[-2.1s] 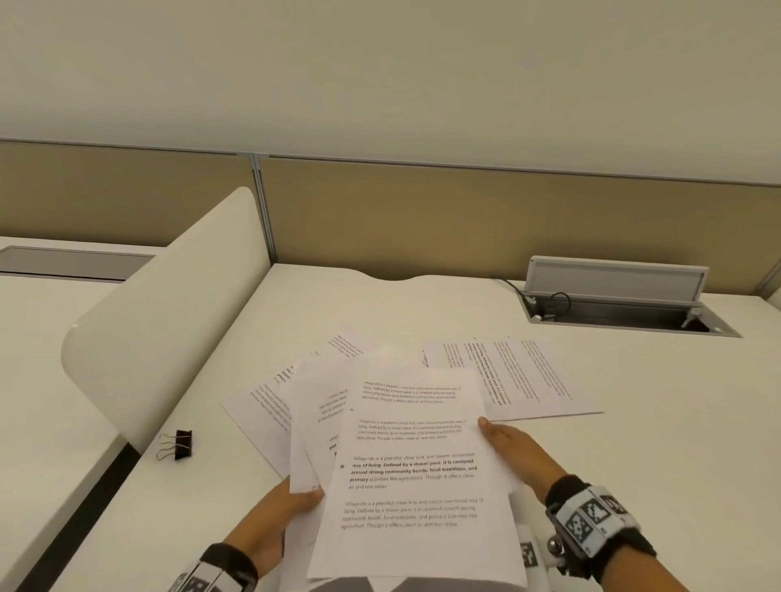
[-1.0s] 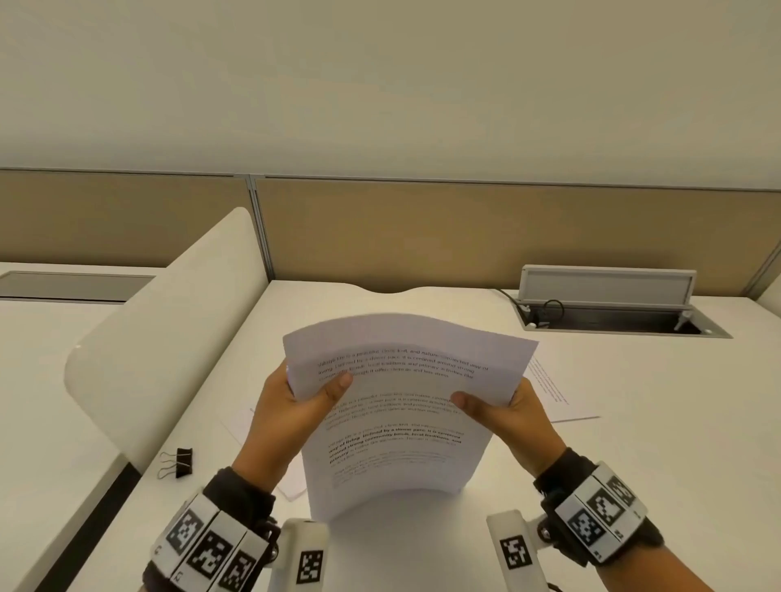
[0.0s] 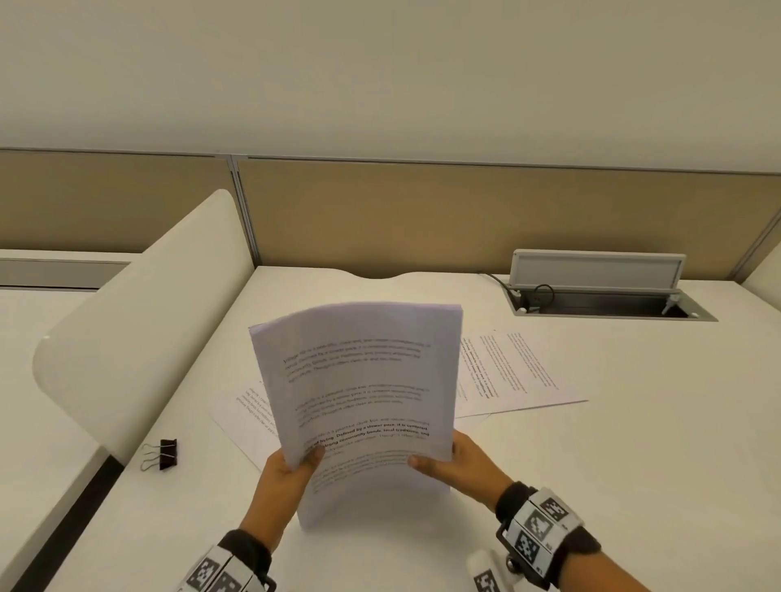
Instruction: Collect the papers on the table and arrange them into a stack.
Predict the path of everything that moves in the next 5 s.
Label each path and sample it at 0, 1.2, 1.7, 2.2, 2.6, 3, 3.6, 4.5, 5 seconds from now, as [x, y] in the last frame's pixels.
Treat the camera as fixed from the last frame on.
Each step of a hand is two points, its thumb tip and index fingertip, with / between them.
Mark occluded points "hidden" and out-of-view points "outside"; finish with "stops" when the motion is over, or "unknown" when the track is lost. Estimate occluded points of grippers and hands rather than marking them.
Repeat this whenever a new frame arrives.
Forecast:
stack of printed papers: [364, 405] [323, 458] [320, 457] [321, 458] [321, 459] [320, 460] [285, 441] [291, 440] [313, 423]
few loose printed sheets: [503, 372] [474, 411] [474, 404] [457, 399] [491, 377] [506, 311] [376, 423] [370, 452] [404, 419]
left hand: [324, 443]/[328, 437] [291, 482]/[291, 468] [291, 479]/[292, 467] [291, 480]/[291, 466] [291, 482]/[291, 470] [291, 482]/[290, 467] [292, 471]/[292, 463] [295, 480]/[294, 472] [322, 470]/[328, 448]
right hand: [403, 457]/[402, 433] [504, 423]/[515, 410] [480, 442]/[527, 432] [473, 426]/[508, 433] [512, 416]/[519, 412] [538, 357]/[538, 353] [436, 421]/[441, 443] [434, 481]/[449, 486] [439, 441]/[434, 425]

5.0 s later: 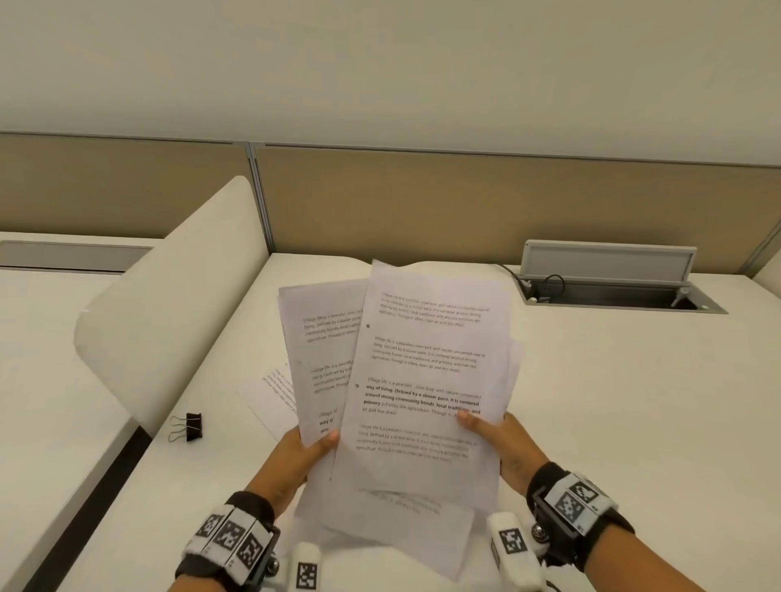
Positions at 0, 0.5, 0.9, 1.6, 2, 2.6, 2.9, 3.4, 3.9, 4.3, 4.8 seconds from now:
stack of printed papers: [336, 397] [420, 380] [430, 384] [423, 397] [435, 381] [489, 401] [488, 401] [438, 421] [438, 422] [437, 430] [429, 403]
single printed sheet: [273, 395] [273, 395] [273, 395] [273, 395] [273, 395] [330, 368] [335, 365] [377, 365] [436, 418] [449, 420] hidden
left hand: [348, 438]/[349, 422] [378, 389]/[373, 364] [388, 378]/[389, 347] [387, 421]/[386, 407] [381, 423]/[381, 410] [319, 450]/[319, 408] [307, 423]/[313, 405] [360, 411]/[356, 428] [382, 440]/[361, 413] [382, 452]/[360, 426] [394, 409]/[388, 398]
right hand: [457, 416]/[450, 404] [478, 378]/[479, 350] [484, 371]/[484, 346] [470, 450]/[474, 457] [485, 446]/[473, 427] [526, 453]/[518, 438] [523, 453]/[519, 438] [483, 470]/[477, 457] [476, 458]/[471, 453] [472, 457]/[468, 448] [485, 447]/[475, 423]

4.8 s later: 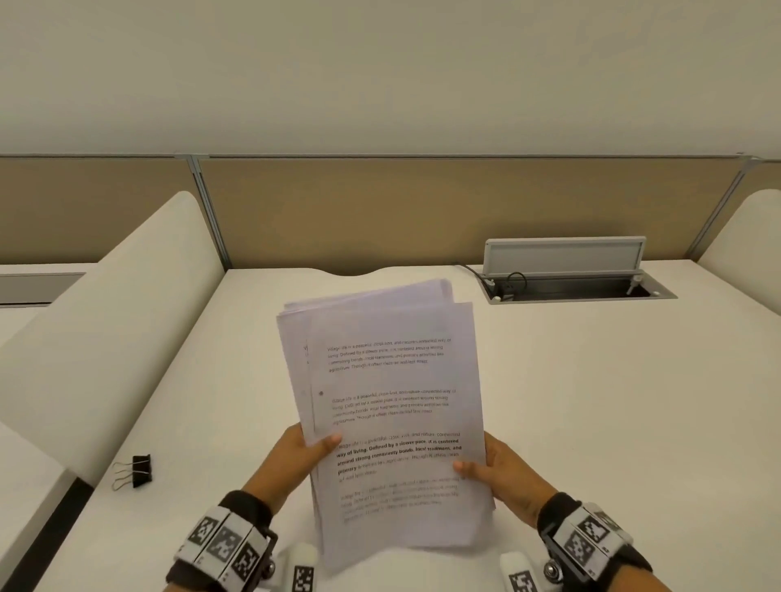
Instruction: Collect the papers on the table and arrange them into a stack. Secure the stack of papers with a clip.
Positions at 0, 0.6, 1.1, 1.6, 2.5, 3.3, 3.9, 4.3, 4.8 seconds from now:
stack of printed papers: [390, 421] [385, 417] [380, 416] [379, 414] [389, 406] [391, 456] stops
black binder clip: [139, 470] [139, 470] [139, 470] [139, 470] [139, 470] [139, 470] [142, 470] [144, 470] [277, 452]
left hand: [352, 434]/[349, 419] [345, 423]/[347, 386] [289, 349]/[339, 341] [311, 333]/[341, 353] [348, 463]/[353, 453] [336, 490]/[324, 501] [170, 459]/[157, 449] [142, 457]/[134, 456] [266, 443]/[281, 430]
right hand: [450, 462]/[441, 435] [432, 432]/[424, 404] [467, 371]/[436, 348] [471, 339]/[437, 342] [450, 482]/[436, 457] [453, 515]/[454, 486] [451, 478]/[455, 443] [441, 466]/[443, 434] [375, 447]/[375, 422]

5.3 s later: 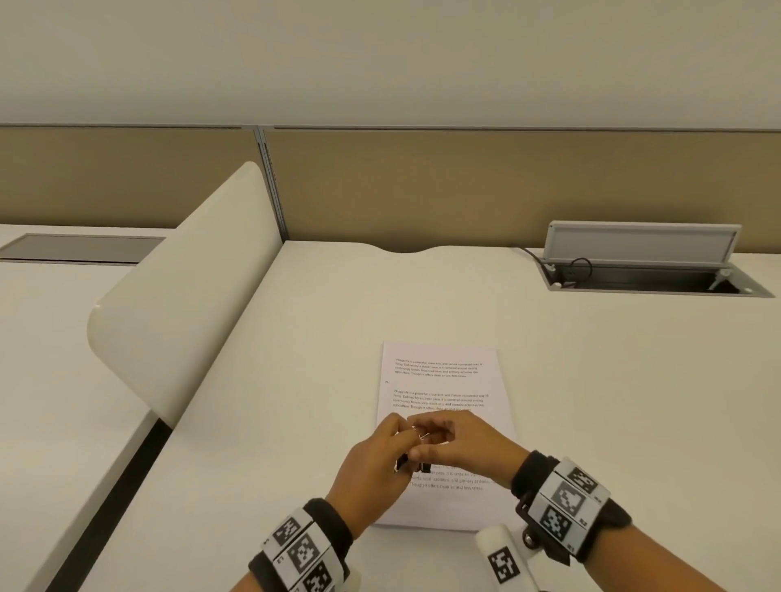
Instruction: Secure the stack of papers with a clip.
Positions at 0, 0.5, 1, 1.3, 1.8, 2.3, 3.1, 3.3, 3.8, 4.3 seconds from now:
stack of printed papers: [443, 430] [443, 430] [443, 430] [443, 430] [443, 430] [444, 425] [441, 418] [442, 417] [462, 408] [470, 415]
black binder clip: [412, 464] [414, 470] [414, 458] [415, 452] [431, 447] [434, 446] [436, 437] [436, 435] [464, 324] [466, 326]
left hand: [420, 449]/[421, 445] [416, 456]/[405, 464] [413, 459]/[409, 435] [414, 455]/[410, 431] [376, 412]/[368, 436] [394, 400]/[385, 418] [394, 353]/[396, 364] [391, 349]/[393, 356] [408, 345]/[416, 342] [425, 353]/[440, 349]
right hand: [408, 452]/[406, 417] [403, 463]/[402, 434] [411, 447]/[414, 425] [418, 445]/[419, 428] [434, 433]/[435, 435] [433, 433]/[434, 434] [430, 435]/[438, 435] [435, 436]/[438, 435] [457, 342]/[463, 331] [456, 340]/[464, 329]

